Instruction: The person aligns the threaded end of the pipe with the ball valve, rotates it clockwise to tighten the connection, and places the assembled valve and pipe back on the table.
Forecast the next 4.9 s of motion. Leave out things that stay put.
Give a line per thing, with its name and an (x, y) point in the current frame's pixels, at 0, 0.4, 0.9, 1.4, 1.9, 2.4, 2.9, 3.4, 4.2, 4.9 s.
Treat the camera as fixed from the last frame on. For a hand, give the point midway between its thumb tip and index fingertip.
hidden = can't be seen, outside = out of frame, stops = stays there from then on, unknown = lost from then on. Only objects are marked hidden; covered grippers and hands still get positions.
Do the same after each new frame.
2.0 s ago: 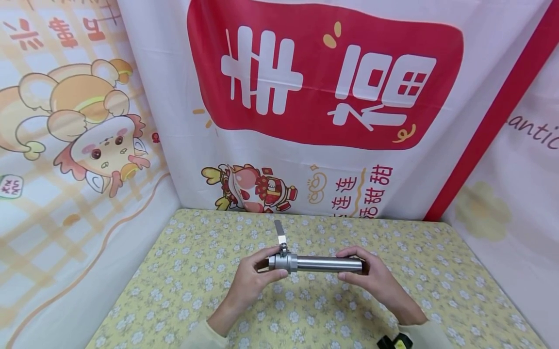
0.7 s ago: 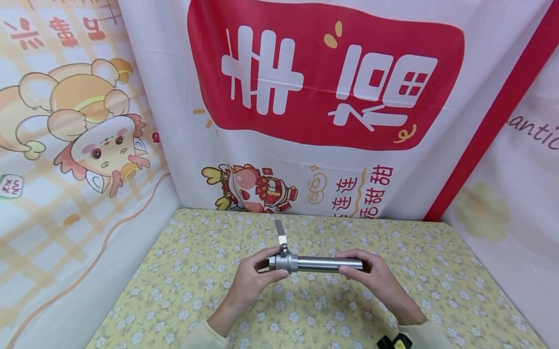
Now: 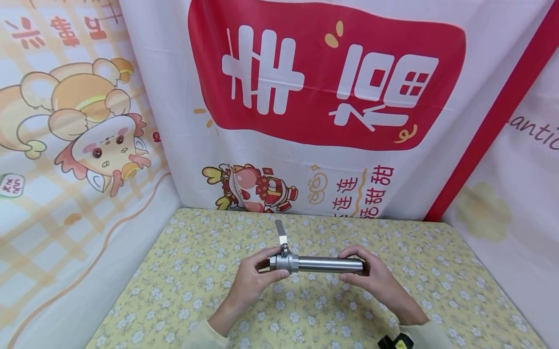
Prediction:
steel ball valve with lever handle: (284, 262) (284, 261) (284, 261) (284, 261) (283, 261) (283, 261) (283, 261) (283, 262) (284, 264) (279, 273)
threaded steel pipe: (331, 265) (330, 264) (330, 264) (331, 264) (329, 264) (330, 264) (330, 263) (330, 264) (330, 267) (323, 278)
right hand: (333, 264) (333, 262) (333, 260) (333, 259) (333, 261) (333, 261) (333, 261) (334, 261) (333, 263) (328, 277)

